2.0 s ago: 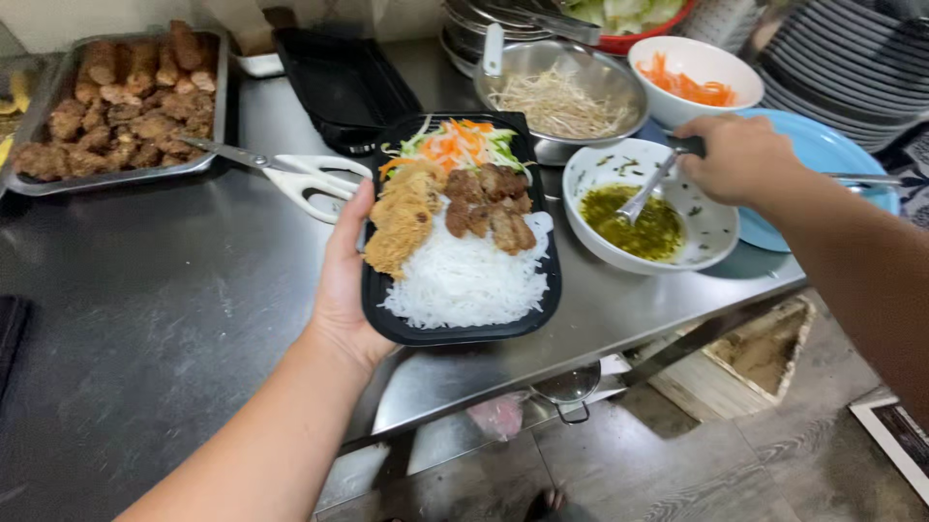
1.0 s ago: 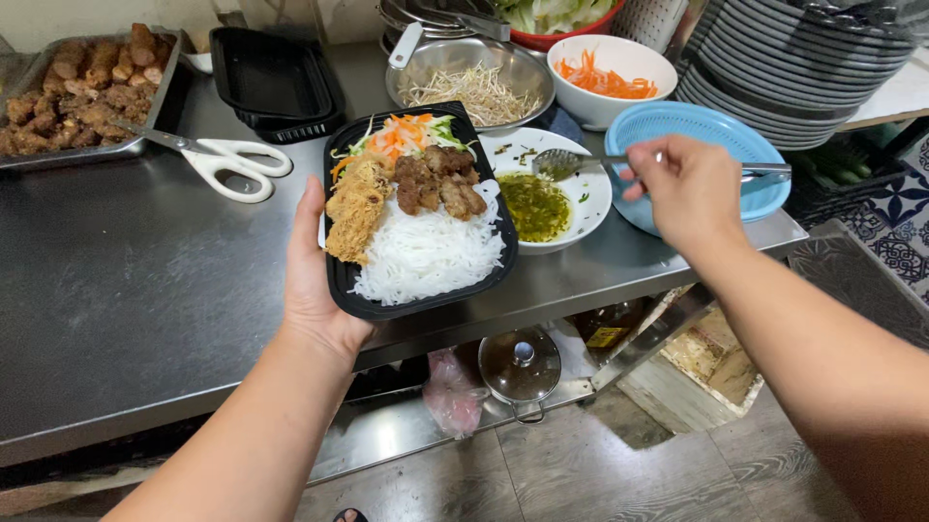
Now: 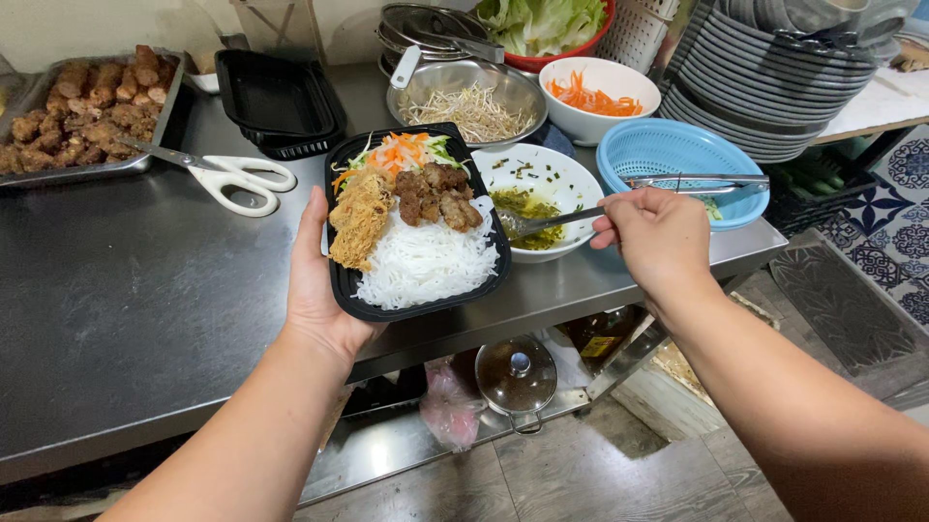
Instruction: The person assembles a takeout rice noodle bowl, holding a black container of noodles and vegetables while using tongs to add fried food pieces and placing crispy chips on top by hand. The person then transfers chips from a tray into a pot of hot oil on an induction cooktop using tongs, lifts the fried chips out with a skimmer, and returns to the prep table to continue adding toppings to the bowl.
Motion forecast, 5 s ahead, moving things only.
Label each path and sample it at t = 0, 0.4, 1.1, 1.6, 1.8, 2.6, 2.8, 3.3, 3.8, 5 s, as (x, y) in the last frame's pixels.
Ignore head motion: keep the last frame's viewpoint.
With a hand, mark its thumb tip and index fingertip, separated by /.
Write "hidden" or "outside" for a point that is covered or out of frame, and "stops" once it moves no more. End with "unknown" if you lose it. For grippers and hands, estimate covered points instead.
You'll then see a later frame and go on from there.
black takeout container of noodles: (415, 220) (421, 218) (421, 210) (343, 202) (271, 206) (103, 216) (104, 202) (90, 192) (100, 181) (72, 200)
slotted metal spoon: (556, 220) (533, 125) (521, 132) (569, 220) (562, 220) hidden hidden hidden hidden hidden
stack of empty black containers: (277, 100) (277, 100) (277, 100) (277, 100) (277, 100) (280, 96) (295, 84) (254, 91) stops
small steel tub of crushed peanuts: (203, 73) (203, 73) (203, 73) (203, 73) (203, 73) (203, 73) (203, 73) (194, 77) (235, 111) (244, 125)
small clear plastic bag: hidden hidden hidden hidden hidden (107, 23) (107, 23) (130, 42) (130, 71) (102, 34)
left hand: (313, 189)/(392, 183) (317, 184)/(398, 177) (317, 177)/(398, 171) (214, 175)/(314, 164) (126, 185)/(245, 170) outside/(65, 187) outside/(64, 174) outside/(52, 172) outside/(55, 160) outside/(25, 181)
right hand: (614, 205)/(604, 210) (632, 123)/(618, 128) (631, 138)/(617, 144) (620, 186)/(640, 178) (547, 131)/(570, 109) (352, 168)/(362, 145) (363, 173)/(379, 137) (197, 134)/(214, 102) (258, 174)/(272, 164) (133, 16)/(134, 20)

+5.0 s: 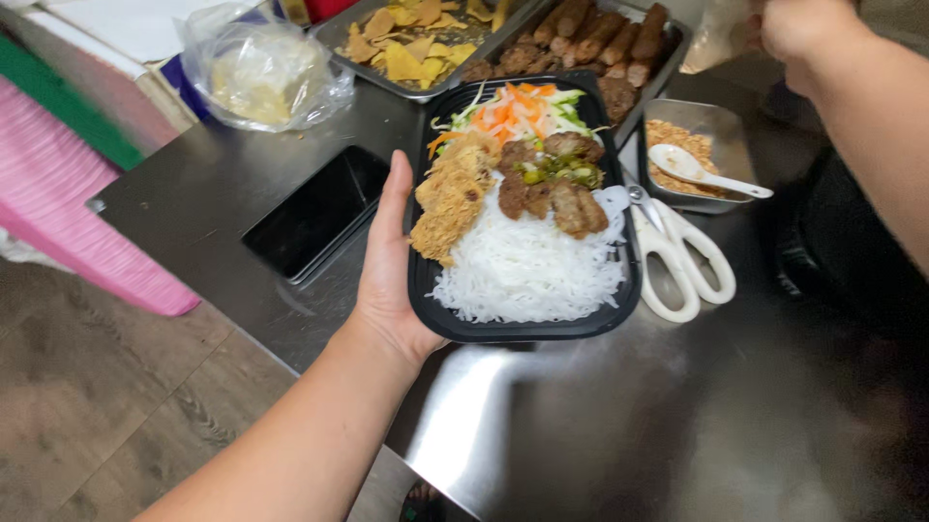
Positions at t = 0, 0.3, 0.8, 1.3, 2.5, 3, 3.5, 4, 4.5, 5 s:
black takeout container of noodles: (523, 207) (520, 202) (617, 181) (600, 163) (617, 153) (608, 166) (488, 239) (479, 258) (501, 273) (501, 273)
small clear plastic bag: (720, 36) (683, 58) (696, 51) stops
white soup spoon: (700, 171) (700, 171) (712, 183) (743, 166) (739, 47) (722, 152) (685, 176) stops
left hand: (395, 154)/(502, 162) (393, 150)/(502, 160) (481, 111)/(586, 126) (463, 88)/(566, 99) (507, 87)/(586, 94) (491, 104)/(579, 110) (369, 189)/(478, 190) (383, 189)/(458, 231) (371, 164)/(375, 224) (396, 99)/(400, 132)
right hand: outside (643, 52)/(663, 26) (720, 201)/(757, 186) (811, 135)/(801, 145) (843, 45)/(822, 53) (771, 142)/(751, 153) (597, 223)/(584, 243) (577, 216)/(553, 238) (600, 190)/(582, 208) (406, 72)/(463, 10)

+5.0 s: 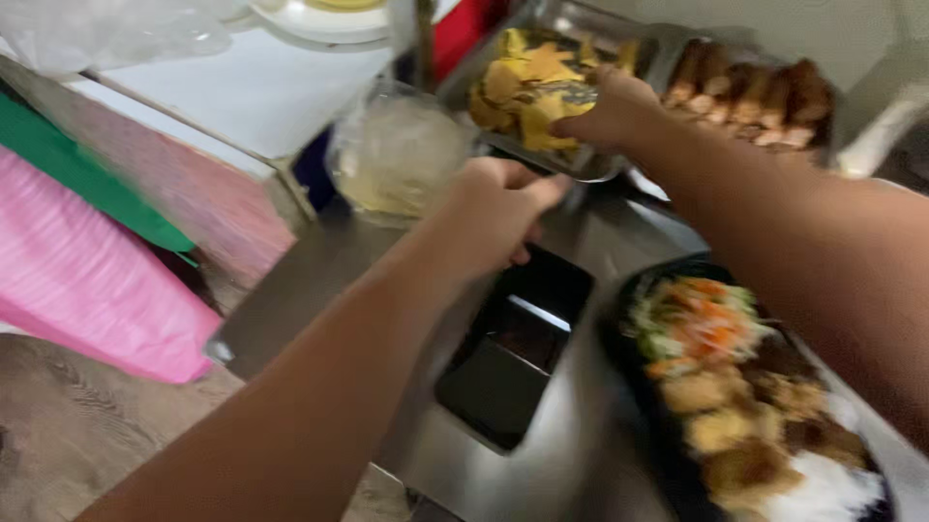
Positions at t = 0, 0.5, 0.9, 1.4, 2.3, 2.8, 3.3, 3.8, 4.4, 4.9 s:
handful of yellow chips: hidden (583, 131) (623, 44) (659, 61) outside outside outside (887, 233) hidden hidden
steel tray of yellow chips: (549, 90) (549, 90) (549, 90) (549, 90) (549, 90) (549, 90) (549, 90) (549, 90) (549, 90) (570, 91)
left hand: (567, 181)/(547, 209) (584, 152)/(575, 175) (617, 157)/(611, 179) (592, 130)/(595, 145) outside (830, 187)/(801, 209) outside/(910, 282) (882, 255)/(834, 218) (511, 126)/(510, 133) (506, 174)/(512, 183)
right hand: (526, 132)/(586, 61) (564, 157)/(590, 109) (547, 58)/(561, 42) (643, 34)/(643, 46) outside outside outside outside/(886, 234) (619, 102)/(611, 126) (608, 173)/(582, 173)

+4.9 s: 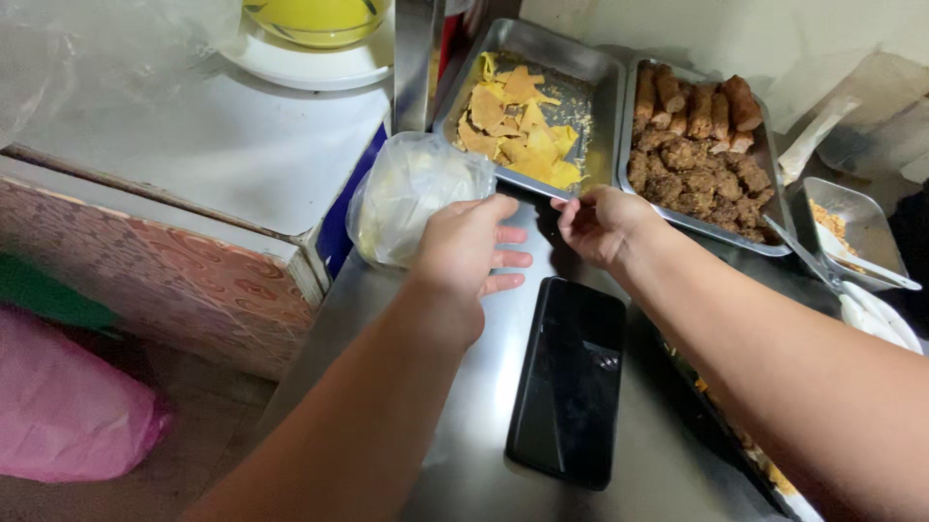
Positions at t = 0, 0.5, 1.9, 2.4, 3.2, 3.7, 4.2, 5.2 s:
steel tray of yellow chips: (534, 113) (551, 88) (898, 470) outside outside outside outside outside
left hand: (507, 204)/(505, 209) (496, 203)/(493, 208) outside outside outside outside outside outside
right hand: (576, 186)/(553, 189) (620, 157)/(599, 160) outside outside outside outside outside outside

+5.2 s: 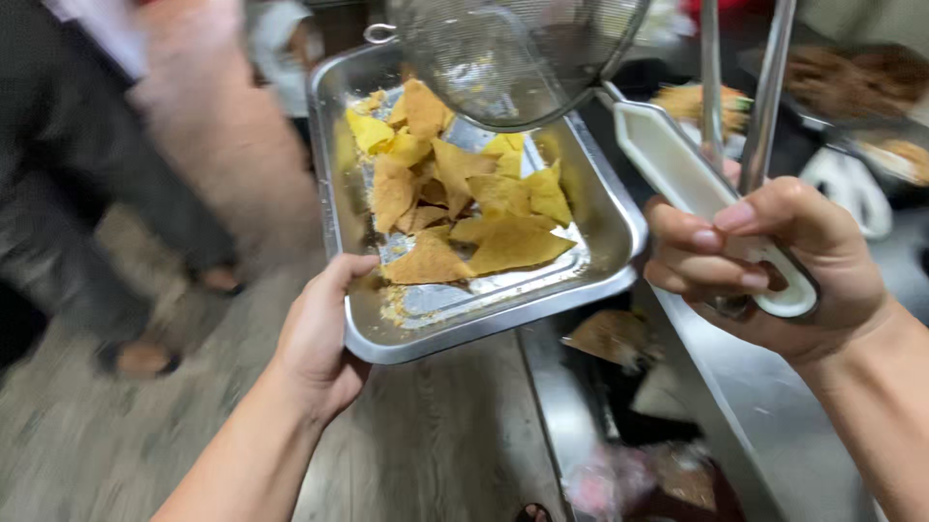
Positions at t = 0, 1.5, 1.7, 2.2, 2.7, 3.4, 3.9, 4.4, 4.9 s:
metal tongs: (743, 109) hidden hidden hidden hidden hidden outside outside outside

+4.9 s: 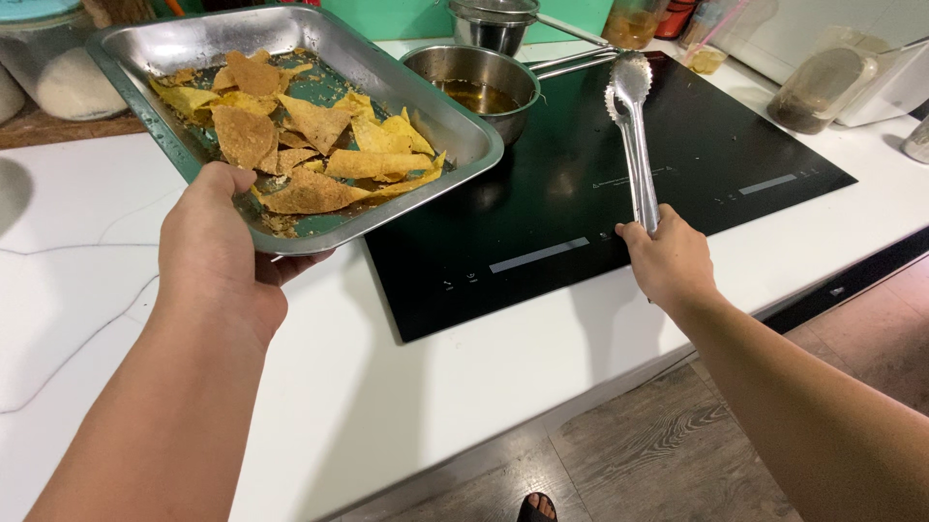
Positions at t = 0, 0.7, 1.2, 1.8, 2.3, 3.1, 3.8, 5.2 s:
steel tray of yellow chips: (295, 128) (303, 113) (290, 120) (298, 121) (313, 110) (320, 80) (252, 131) (247, 166)
metal tongs: (637, 152) (556, 163) (621, 156) (635, 128) (614, 80) (566, 41) (457, 105) (421, 166)
left hand: (240, 172)/(255, 172) (255, 155)/(280, 154) (242, 164)/(268, 162) (246, 165)/(266, 169) (252, 152)/(270, 154) (256, 122)/(266, 124) (182, 187)/(199, 187) (175, 232)/(192, 231)
right hand: (626, 229)/(638, 240) (564, 254)/(563, 258) (597, 229)/(587, 228) (612, 201)/(600, 204) (596, 97)/(576, 125) (559, 61)/(556, 82) (497, 127)/(506, 147) (467, 190)/(483, 210)

